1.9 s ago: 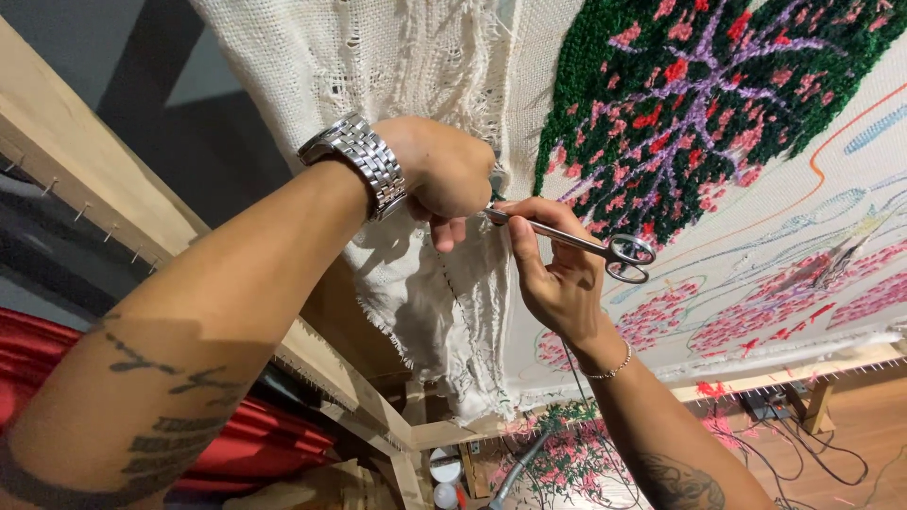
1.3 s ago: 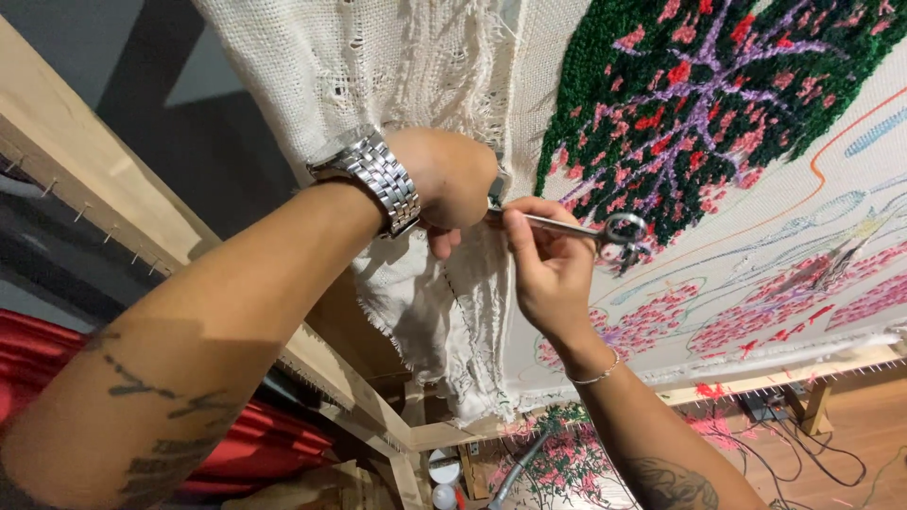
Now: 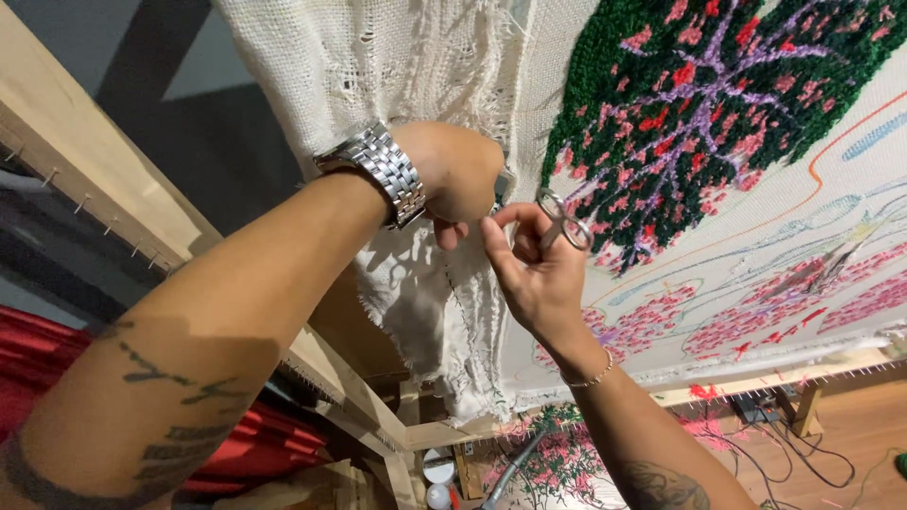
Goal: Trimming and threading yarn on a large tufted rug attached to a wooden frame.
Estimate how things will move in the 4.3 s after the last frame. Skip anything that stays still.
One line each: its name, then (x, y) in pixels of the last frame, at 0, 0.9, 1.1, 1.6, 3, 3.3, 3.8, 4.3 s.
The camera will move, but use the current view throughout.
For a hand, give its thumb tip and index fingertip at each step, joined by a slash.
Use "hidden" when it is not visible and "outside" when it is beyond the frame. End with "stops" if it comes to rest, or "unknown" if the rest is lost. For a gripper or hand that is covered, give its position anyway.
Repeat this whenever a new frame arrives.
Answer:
small metal scissors: (558, 227) (604, 283) (609, 265) (556, 240) (392, 224) (389, 222) (418, 240) (600, 229)
green yarn strand: (497, 207) (497, 284) (492, 288) (524, 387) (515, 394) (513, 391) (514, 388) (490, 278)
left hand: (446, 222)/(439, 228) (476, 274)/(489, 256) (460, 303)/(472, 282) (505, 383)/(518, 361) (458, 246)/(443, 232) (456, 246)/(441, 231) (470, 244)/(446, 226) (487, 218)/(481, 206)
right hand: (489, 226)/(495, 230) (511, 313)/(521, 309) (522, 275)/(531, 264) (517, 236)/(513, 245) (422, 236)/(441, 233) (407, 234)/(432, 230) (436, 245)/(450, 246) (598, 238)/(586, 241)

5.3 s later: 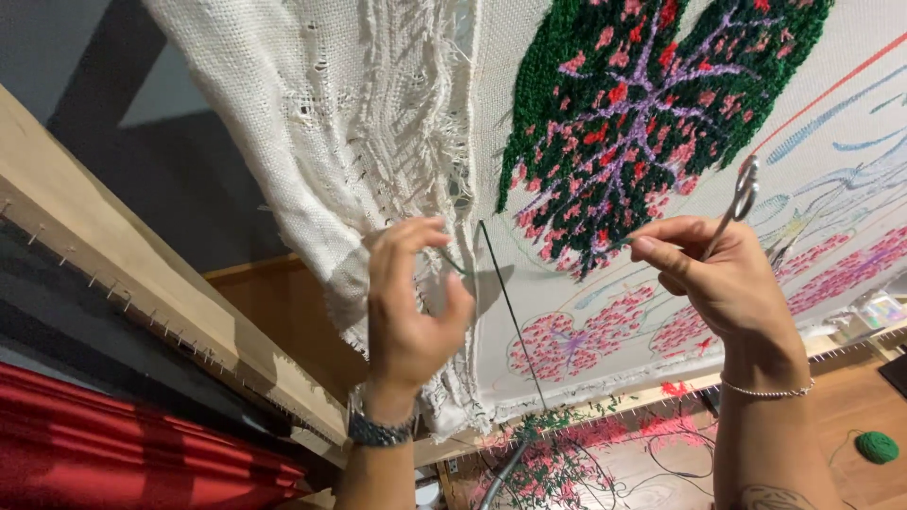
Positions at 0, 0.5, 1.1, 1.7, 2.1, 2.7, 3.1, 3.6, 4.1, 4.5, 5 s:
small metal scissors: (734, 210) (589, 212) (594, 197) (576, 242) (561, 253) (566, 231) (557, 244) (550, 243) (550, 230) (523, 243) (544, 209)
green yarn strand: (499, 276) (503, 255) (501, 250) (494, 257) (496, 256) (496, 254) (498, 255) (493, 253) (494, 255) stops
left hand: (451, 269)/(443, 241) (525, 261)/(524, 246) (520, 257)/(516, 244) (481, 198)/(466, 195) (476, 197)/(469, 202) (474, 201)/(467, 205) (472, 202)/(467, 204) (470, 200)/(464, 204) stops
right hand: (646, 246)/(638, 243) (546, 245)/(550, 251) (550, 240)/(554, 241) (544, 223)/(537, 207) (525, 227)/(517, 211) (523, 220)/(511, 206) (507, 219)/(502, 209) (502, 214)/(497, 206) (504, 215)/(520, 210) (502, 227)/(491, 212) (492, 195)/(501, 203)

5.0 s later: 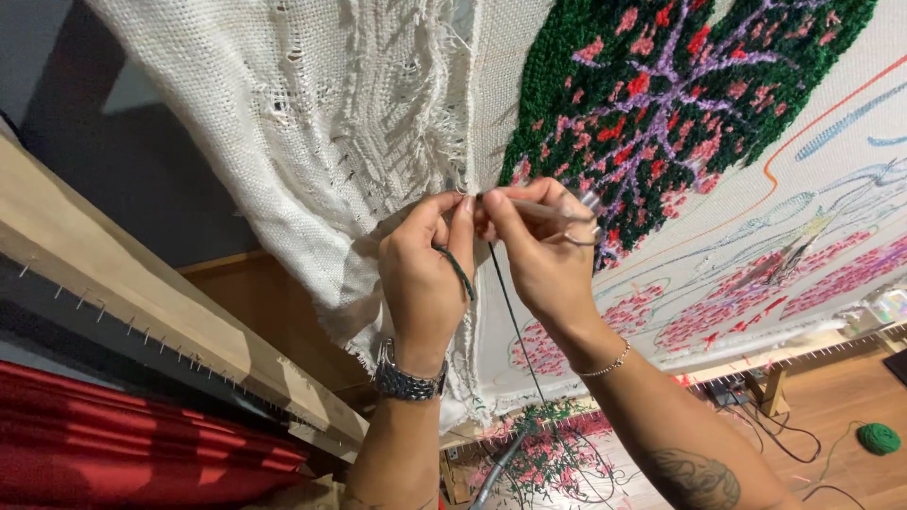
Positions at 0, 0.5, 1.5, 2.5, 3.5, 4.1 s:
small metal scissors: (553, 214) (614, 256) (582, 241) (587, 241) (571, 219) (544, 245)
green yarn strand: (499, 269) (500, 269) (497, 245) (496, 237) (509, 271) (494, 273)
left hand: (467, 199)/(462, 199) (472, 203)/(462, 203) (510, 260)/(504, 224) (497, 242)/(495, 228) (478, 217)/(457, 191) (473, 207)/(465, 204)
right hand: (494, 197)/(504, 205) (554, 246)/(547, 260) (521, 242)/(514, 234) (543, 223)/(525, 232) (499, 209)/(501, 198) (491, 209)/(500, 201)

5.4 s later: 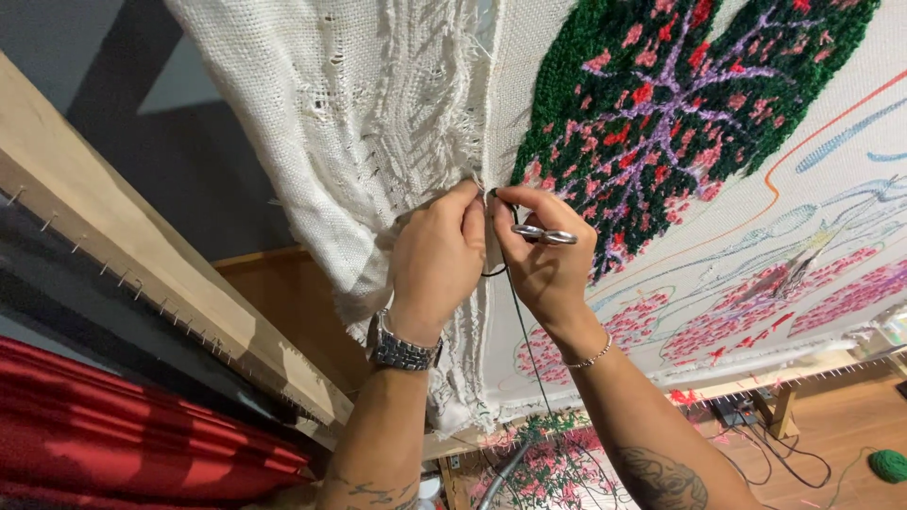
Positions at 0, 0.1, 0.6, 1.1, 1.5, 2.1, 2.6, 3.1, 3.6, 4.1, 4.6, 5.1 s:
small metal scissors: (540, 234) (540, 233) (555, 230) (554, 240) (552, 224) (565, 217) (566, 220) (540, 251) (562, 272) (567, 256) (542, 270) (560, 255)
green yarn strand: (503, 266) (502, 263) (507, 261) (507, 268) (499, 257) (495, 254) (495, 246) (480, 226) (477, 255) (419, 182) (253, 188) (405, 261)
left hand: (477, 201)/(477, 196) (478, 201)/(476, 191) (485, 198)/(475, 196) (487, 213)/(477, 208) (485, 206)/(481, 198) (485, 196)/(479, 194) (478, 211)/(477, 205) (456, 225)/(453, 217) (491, 240)/(490, 201) (314, 204)/(343, 169) outside (428, 269)/(438, 261)
right hand: (500, 206)/(506, 195) (497, 208)/(503, 197) (502, 206)/(506, 194) (494, 219)/(505, 198) (502, 202)/(502, 195) (511, 203)/(510, 199) (508, 207)/(507, 204) (487, 228)/(491, 194) (479, 261)/(475, 249) (504, 225)/(510, 213) (478, 234)/(493, 214) (481, 245)/(461, 229)

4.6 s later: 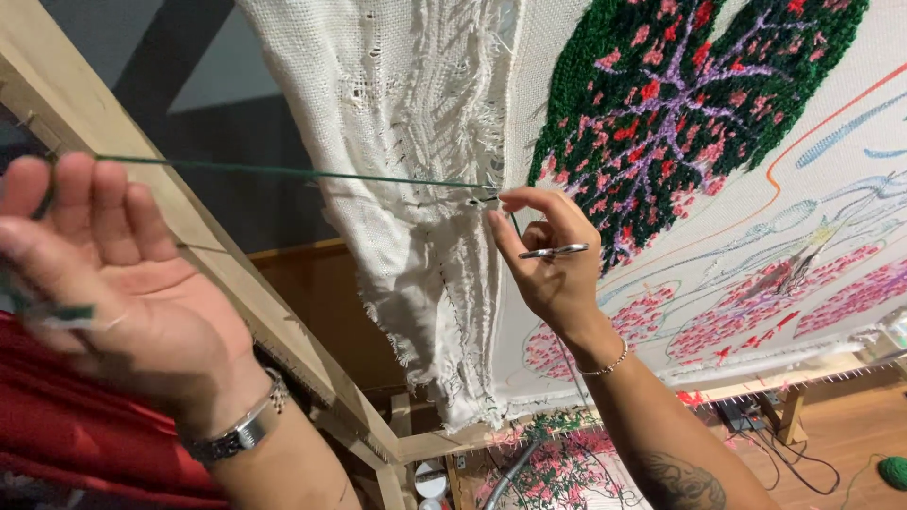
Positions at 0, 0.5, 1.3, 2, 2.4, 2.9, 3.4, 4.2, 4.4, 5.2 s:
small metal scissors: (553, 251) (569, 234) (508, 200) (523, 246) (531, 241) (561, 203) (543, 245) (528, 199) (501, 244) (494, 229)
green yarn strand: (298, 171) (430, 239) (387, 260) (466, 247) (471, 232) (473, 217) (475, 241) (466, 226) (455, 236) (456, 236)
left hand: (34, 273)/(64, 201) (452, 242)/(460, 237) (261, 228)/(270, 198) (459, 242)/(459, 239) (462, 251)/(451, 226) (452, 217)/(448, 200) (447, 221)/(440, 210) (470, 235)/(443, 165) (466, 239)/(439, 161) (465, 245)/(442, 171)
right hand: (494, 219)/(507, 200) (498, 226)/(479, 212) (476, 190)/(474, 182) (474, 263)/(470, 240) (484, 244)/(485, 239) (517, 197)/(506, 203) (504, 227)/(504, 212) (485, 192)/(484, 180) (475, 225)/(455, 193) (470, 225)/(467, 197)

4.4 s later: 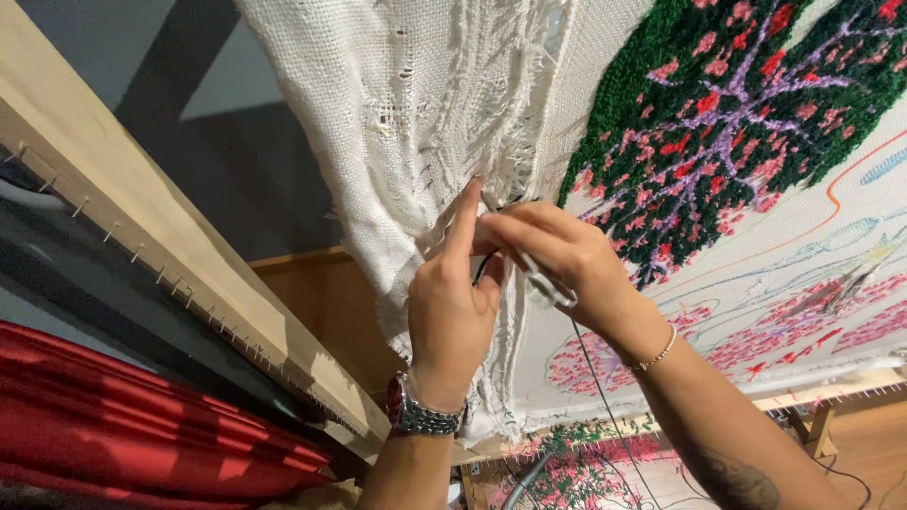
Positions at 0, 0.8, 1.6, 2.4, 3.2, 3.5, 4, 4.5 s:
small metal scissors: (539, 276) (530, 257) (600, 235) (541, 212) (558, 216) (561, 211) (545, 246) (541, 223)
green yarn strand: (485, 264) (485, 263) (508, 267) (503, 267) (503, 261) (509, 246) (515, 233) (516, 205)
left hand: (496, 266)/(470, 180) (495, 271)/(472, 191) (480, 231)/(474, 217) (484, 223)/(476, 212) (491, 219)/(481, 212) (497, 222)/(489, 213) (511, 236)/(485, 201) (515, 213)/(495, 196)
right hand: (508, 252)/(487, 218) (502, 252)/(500, 221) (568, 228)/(563, 220) (503, 214)/(501, 224) (507, 216)/(515, 233) (507, 213)/(522, 236) (531, 238)/(516, 213) (528, 215)/(519, 193)

